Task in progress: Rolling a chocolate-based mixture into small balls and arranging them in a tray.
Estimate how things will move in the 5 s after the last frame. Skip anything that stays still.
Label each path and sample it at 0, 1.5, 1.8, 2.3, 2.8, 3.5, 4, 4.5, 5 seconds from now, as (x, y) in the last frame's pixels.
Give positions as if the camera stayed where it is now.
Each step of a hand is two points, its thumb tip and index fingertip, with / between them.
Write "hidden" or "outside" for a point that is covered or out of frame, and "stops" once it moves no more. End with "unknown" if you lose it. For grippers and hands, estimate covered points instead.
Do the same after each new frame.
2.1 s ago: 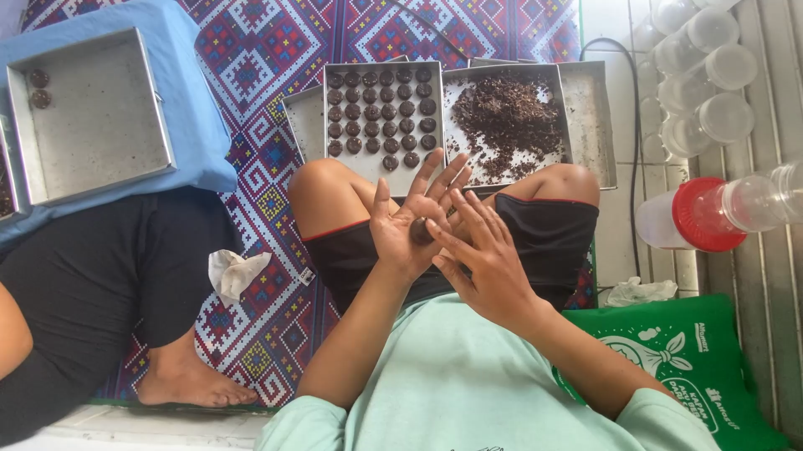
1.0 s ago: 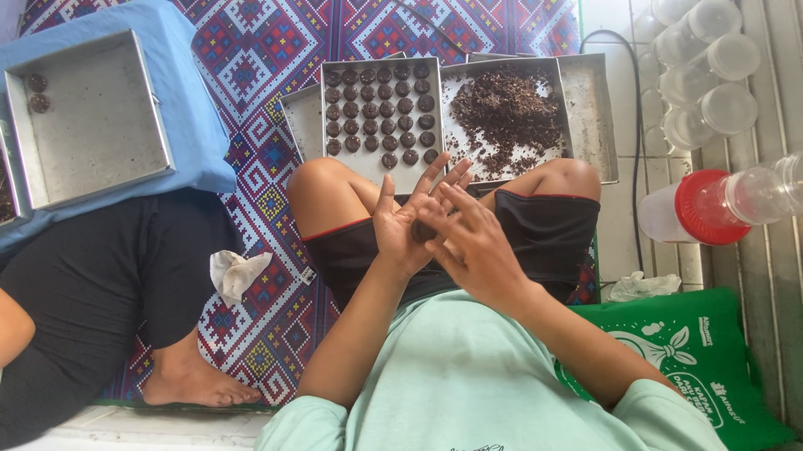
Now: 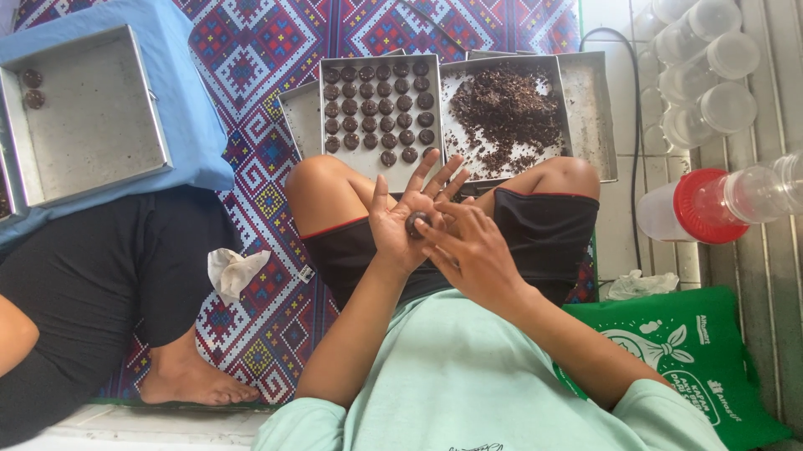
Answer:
flattened chocolate ball: (418, 224) (375, 152) (374, 158) (374, 153) (375, 153) hidden hidden hidden hidden
left hand: (377, 175)/(432, 150) (379, 148)/(374, 149) (376, 154)/(372, 155) (377, 160)/(365, 147) (369, 160)/(364, 147) (382, 157)/(373, 141) (397, 149)/(390, 136) (399, 149)/(392, 135) (403, 139)/(392, 124)
right hand: (423, 248)/(419, 230) (503, 146)/(503, 136) (525, 131)/(525, 124) (508, 146)/(514, 121) (491, 157)/(510, 130) (495, 149)/(494, 142) (490, 154)/(472, 131) (491, 148)/(482, 148) (480, 150)/(498, 128)

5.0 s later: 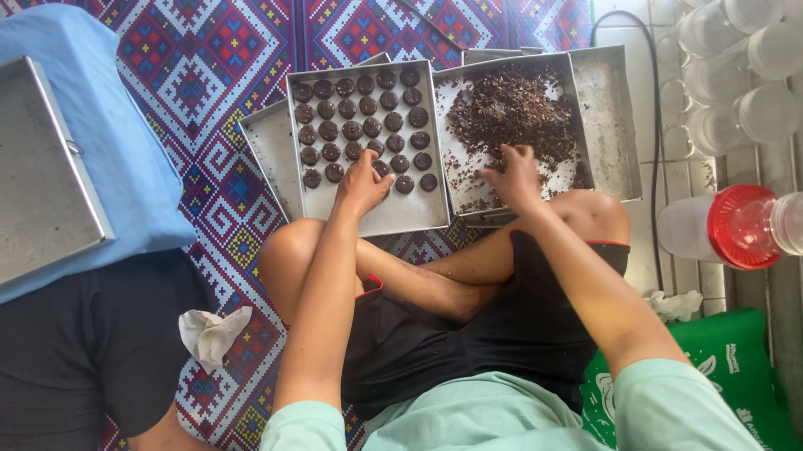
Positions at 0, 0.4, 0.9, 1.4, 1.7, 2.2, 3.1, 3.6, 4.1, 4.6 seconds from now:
right hand: (480, 176)/(499, 150) (488, 170)/(495, 149) (485, 168)/(487, 157) (492, 164)/(492, 154) (503, 164)/(505, 152) (498, 172)/(489, 156) (487, 184)/(481, 170) (484, 181)/(483, 180) (510, 154)/(505, 147) (497, 155)/(504, 156)

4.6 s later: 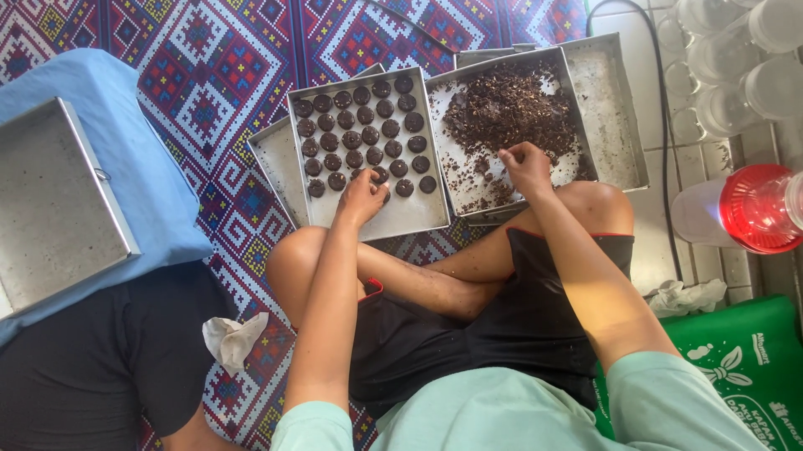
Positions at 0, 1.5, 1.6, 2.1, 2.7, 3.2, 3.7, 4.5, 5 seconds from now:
lump of chocolate mixture: (516, 157) (510, 160) (513, 161) (499, 154) (522, 158) (516, 152) (499, 155) (508, 157) (518, 160)
right hand: (496, 153)/(505, 153) (514, 131)/(503, 145) (519, 127)/(503, 151) (502, 144)/(492, 138) (533, 123)/(517, 158) (532, 125)/(509, 140) (502, 140)/(492, 138) (514, 131)/(497, 151) (529, 125)/(512, 157)

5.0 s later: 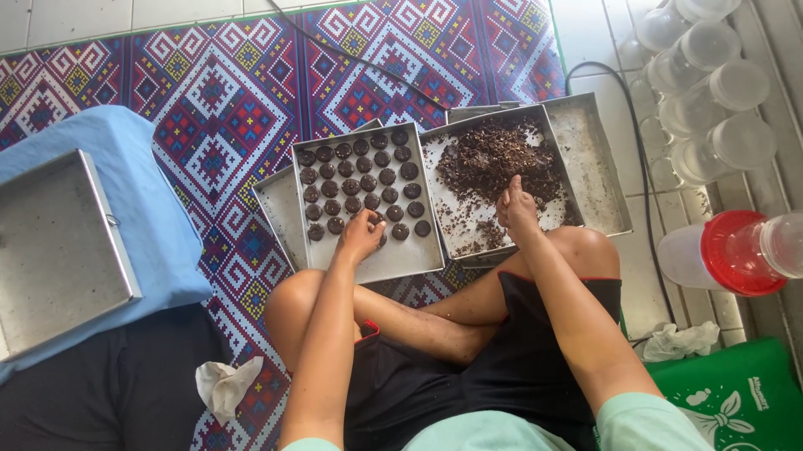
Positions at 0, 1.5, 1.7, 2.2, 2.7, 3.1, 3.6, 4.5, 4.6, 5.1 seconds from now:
lump of chocolate mixture: (508, 205) (500, 204) (485, 210) (420, 239) (435, 245) (437, 273) (443, 283) (433, 294) (431, 296) (432, 305)
left hand: (383, 225)/(376, 219) (381, 226)/(375, 220) (384, 209)/(381, 205) (405, 212)/(429, 221) (393, 220)/(439, 215) (387, 228)/(438, 206) (401, 235)/(460, 212) (399, 253)/(445, 231) (392, 256)/(435, 233) (387, 265)/(430, 233)
right hand: (517, 174)/(503, 203) (508, 176)/(491, 202) (484, 200)/(474, 196) (482, 194)/(478, 220) (458, 238)/(448, 226) (432, 283)/(427, 261) (452, 286)/(440, 282) (434, 306)/(427, 295) (432, 313)/(429, 299) (429, 311)/(425, 303)

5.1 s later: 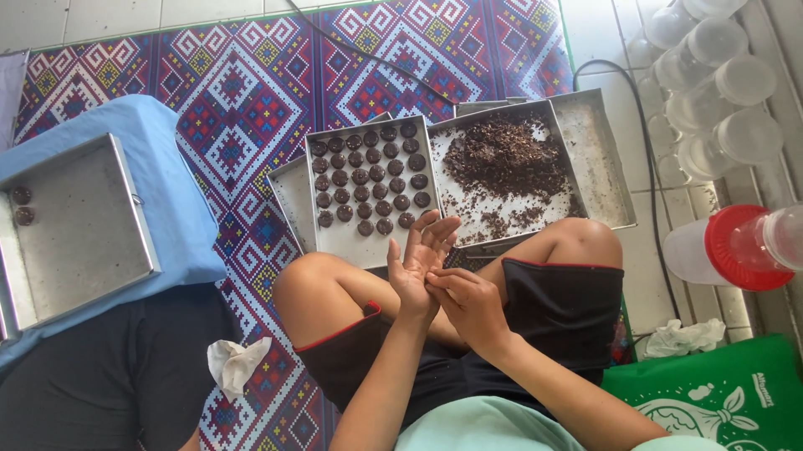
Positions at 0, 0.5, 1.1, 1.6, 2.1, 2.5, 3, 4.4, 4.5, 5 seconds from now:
left hand: (390, 240)/(433, 211) (386, 240)/(431, 217) (393, 235)/(439, 213) (391, 238)/(434, 216) (398, 234)/(444, 219) (407, 237)/(453, 220) (405, 236)/(448, 220) (404, 253)/(438, 224) (409, 254)/(441, 220) (415, 274)/(432, 231)
right hand: (430, 286)/(426, 278) (431, 283)/(427, 257) (434, 289)/(429, 271) (433, 285)/(430, 269) (435, 294)/(426, 279) (438, 290)/(433, 271) (437, 299)/(425, 278) (428, 313)/(423, 261) (424, 330)/(415, 273) (427, 316)/(412, 259)

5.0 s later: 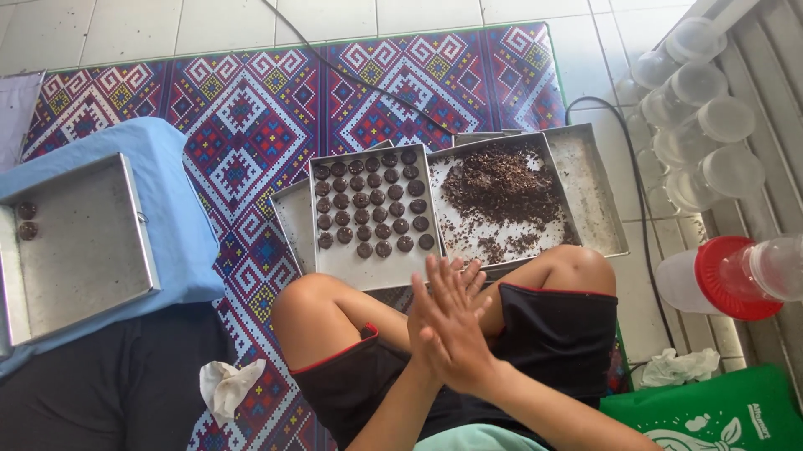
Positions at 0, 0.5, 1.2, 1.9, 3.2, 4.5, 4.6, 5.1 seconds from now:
lump of chocolate mixture: hidden (433, 276) (432, 283) (427, 291) (426, 309) (422, 308) (424, 309) (419, 322)
left hand: (413, 296)/(431, 253) (402, 238)/(445, 215) (415, 246)/(444, 218) (392, 244)/(442, 223) (393, 257)/(438, 242) (395, 271)/(436, 253) (390, 273)/(432, 253) (383, 266)/(421, 244)
right hand: (425, 336)/(411, 280) (467, 240)/(441, 220) (437, 293)/(427, 282) (429, 304)/(420, 277) (422, 314)/(415, 297) (422, 316)/(415, 299) (424, 312)/(418, 284) (419, 324)/(413, 312)

